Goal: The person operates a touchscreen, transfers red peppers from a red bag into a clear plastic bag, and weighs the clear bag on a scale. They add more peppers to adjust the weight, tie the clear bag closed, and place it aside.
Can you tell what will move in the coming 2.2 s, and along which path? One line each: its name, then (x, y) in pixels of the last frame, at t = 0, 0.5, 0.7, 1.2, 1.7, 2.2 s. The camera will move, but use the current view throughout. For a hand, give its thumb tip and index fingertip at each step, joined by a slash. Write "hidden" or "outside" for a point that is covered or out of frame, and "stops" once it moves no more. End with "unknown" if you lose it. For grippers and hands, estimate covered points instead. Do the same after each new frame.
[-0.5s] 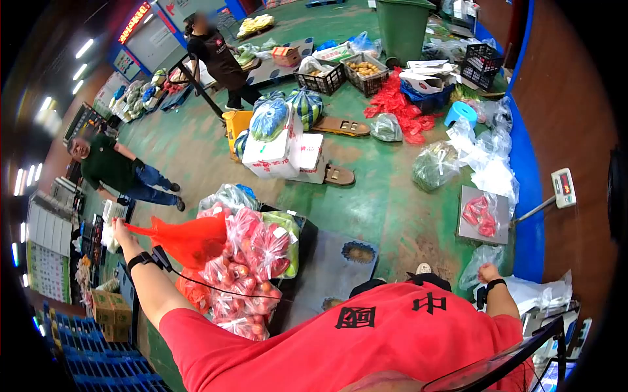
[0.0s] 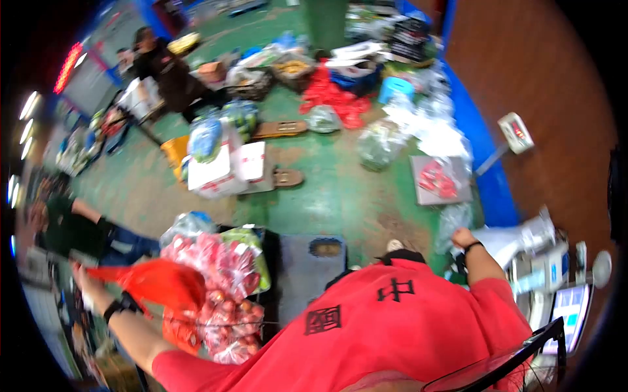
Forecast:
red plastic bag: (165, 284) (146, 264) (155, 264) (169, 296) hidden hidden
left hand: (85, 267)/(84, 262) (98, 256)/(98, 251) (102, 253)/(102, 248) (107, 263)/(108, 258) (291, 208)/(291, 207) (428, 193)/(429, 193)
right hand: (453, 235)/(453, 238) (463, 246)/(463, 247) (465, 250)/(465, 248) (467, 239)/(468, 241) (469, 203)/(473, 202) (458, 183)/(462, 180)

